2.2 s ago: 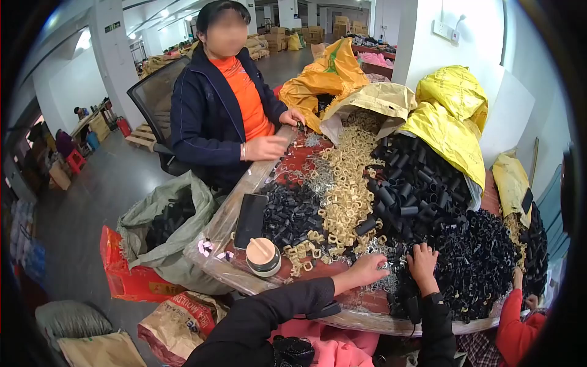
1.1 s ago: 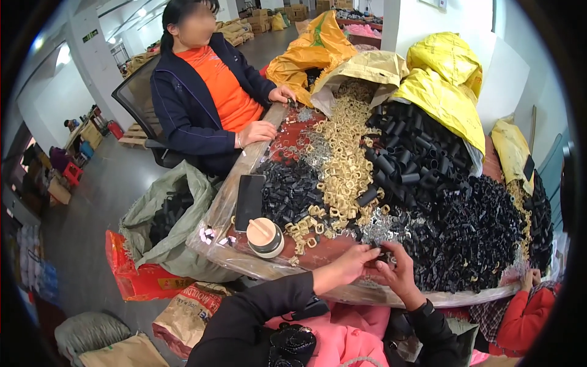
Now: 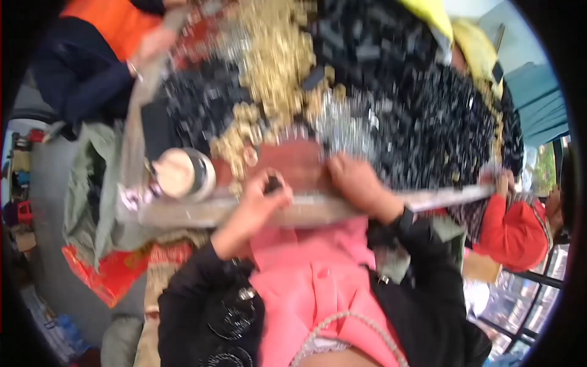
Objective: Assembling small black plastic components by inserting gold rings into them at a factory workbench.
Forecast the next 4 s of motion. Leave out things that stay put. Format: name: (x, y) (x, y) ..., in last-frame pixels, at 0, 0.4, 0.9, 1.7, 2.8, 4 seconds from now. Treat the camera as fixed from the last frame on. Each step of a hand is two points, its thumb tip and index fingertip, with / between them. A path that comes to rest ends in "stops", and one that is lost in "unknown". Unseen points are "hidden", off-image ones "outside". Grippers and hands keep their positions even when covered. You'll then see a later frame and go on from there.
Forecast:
small black plastic core: (272, 184) (303, 184) (310, 172) (307, 166) (308, 163) (312, 177)
left hand: (288, 182)/(281, 178) (318, 190)/(318, 182) (325, 178)/(323, 175) (322, 170)/(320, 172) (323, 163)/(323, 169) (321, 177)/(321, 174)
right hand: (338, 171)/(338, 168) (334, 179)/(332, 172) (326, 177)/(322, 169) (326, 174)/(323, 164) (328, 166)/(327, 162) (329, 191)/(333, 183)

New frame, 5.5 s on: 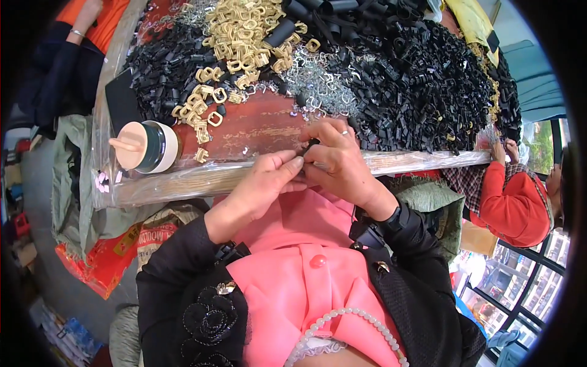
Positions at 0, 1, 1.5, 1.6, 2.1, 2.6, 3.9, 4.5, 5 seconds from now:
small black plastic core: (307, 149) (296, 123) (301, 120) (303, 117) (304, 126) (299, 120) (299, 106) (300, 116) (302, 119)
small silver metal clip: hidden hidden hidden hidden hidden hidden (315, 104) (314, 127) (308, 122)
left hand: (301, 155)/(314, 158) (286, 127)/(297, 126) (292, 121)/(301, 122) (295, 117)/(304, 118) (298, 122)/(307, 123) (295, 121)/(304, 121) (284, 111)/(299, 107) (284, 118)/(301, 115) (287, 122)/(303, 121)
right hand: (312, 164)/(314, 159) (346, 75)/(347, 66) (333, 58)/(338, 50) (331, 60)/(336, 52) (344, 59)/(347, 54) (359, 60)/(358, 54) (320, 101)/(314, 88) (315, 121)/(309, 122) (315, 121)/(320, 123)

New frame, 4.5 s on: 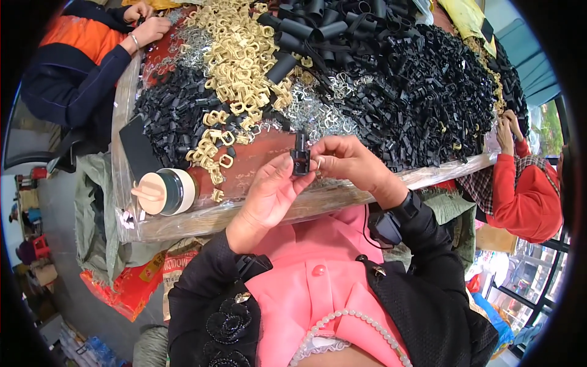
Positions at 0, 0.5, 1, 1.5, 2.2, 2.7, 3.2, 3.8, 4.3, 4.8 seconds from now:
small black plastic core: (301, 154) (303, 156) (306, 167) (276, 172) (265, 165) (282, 162) (286, 162) (274, 154) (278, 161) (273, 160)
left hand: (286, 158)/(303, 152) (289, 162)/(305, 157) (298, 171)/(311, 166) (269, 183)/(281, 175) (262, 175)/(272, 168) (279, 170)/(286, 165) (281, 169)/(289, 167) (271, 166)/(278, 157) (271, 172)/(276, 165) (265, 172)/(276, 159)
right hand: (316, 156)/(311, 157) (316, 158)/(320, 158) (318, 172)/(322, 170) (282, 169)/(287, 161) (316, 141)/(314, 132) (330, 119)/(329, 108) (301, 98)/(303, 88) (295, 92)/(297, 88) (277, 95)/(276, 91) (309, 110)/(315, 116)

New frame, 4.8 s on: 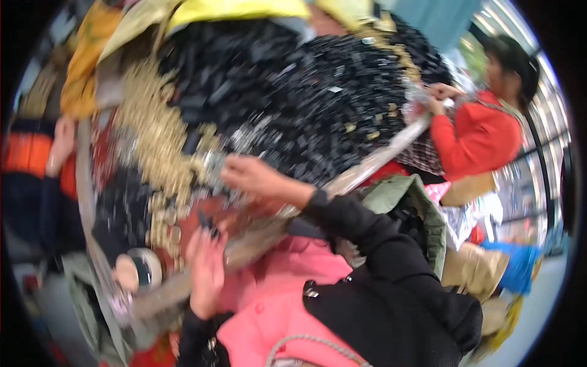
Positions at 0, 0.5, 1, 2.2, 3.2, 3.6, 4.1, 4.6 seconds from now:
small black plastic core: (207, 225) (218, 220) (215, 224) (232, 228) (221, 221) (219, 207) (231, 208) (234, 214)
gold square ring: hidden (234, 216) (236, 222) (231, 222) (224, 225) (224, 212) (233, 214) (232, 219)
left hand: (204, 237)/(210, 224) (214, 230)/(224, 218) (211, 233)/(221, 221) (222, 228)/(234, 226) (217, 227)/(229, 222) (217, 216)/(224, 208) (230, 219)/(237, 210) (229, 221)/(243, 219)
right hand: (222, 174)/(230, 177) (230, 202)/(230, 216) (239, 216)/(238, 214) (228, 217)/(235, 223) (260, 146)/(261, 142) (243, 190)/(243, 196) (239, 212)/(238, 207) (243, 225)/(236, 211)

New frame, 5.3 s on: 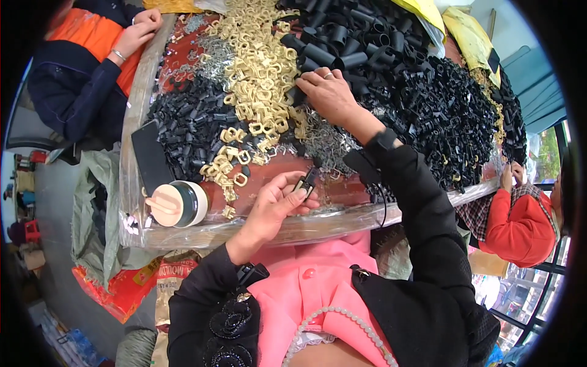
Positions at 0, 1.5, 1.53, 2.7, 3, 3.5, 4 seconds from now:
small black plastic core: (307, 182) (308, 178) (308, 182) (302, 180) (308, 183) (314, 184) (323, 192)
black plastic tube housing: (297, 94) (337, 167) (336, 174) (324, 198) (330, 203) (332, 200) (340, 207)
left hand: (302, 189)/(307, 182) (294, 183)/(298, 170) (299, 188)/(304, 174) (309, 196)/(293, 159) (311, 197)/(300, 159) (318, 195)/(317, 167) (325, 202)/(328, 175)
right hand: (308, 96)/(303, 83) (355, 170)/(344, 152) (353, 176)/(343, 158) (328, 213)/(327, 178) (328, 229)/(320, 171) (339, 216)/(317, 164) (348, 215)/(325, 174)

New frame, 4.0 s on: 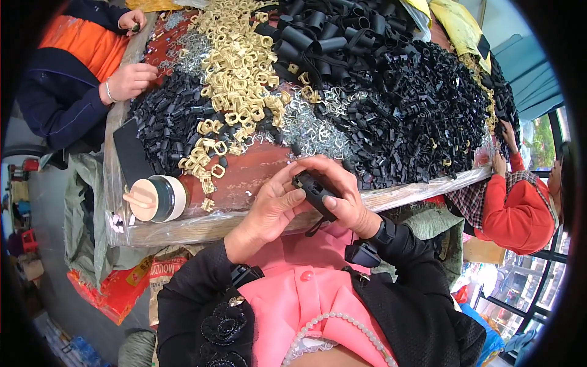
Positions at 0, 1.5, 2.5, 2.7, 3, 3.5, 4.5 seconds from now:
small black plastic core: hidden hidden (341, 106) (308, 125) (290, 164) (309, 177) (304, 178)
left hand: (304, 190)/(308, 162) (378, 158)/(377, 132) (342, 110)/(340, 98) (314, 128)/(310, 121) (305, 169)/(303, 158) (317, 179)/(322, 170) (318, 185)/(313, 182)
right hand: (327, 203)/(303, 161) (425, 271)/(430, 255) (362, 201)/(362, 189) (334, 177)/(337, 169) (328, 176)/(333, 173) (322, 176)/(321, 178) (323, 180)/(320, 183)

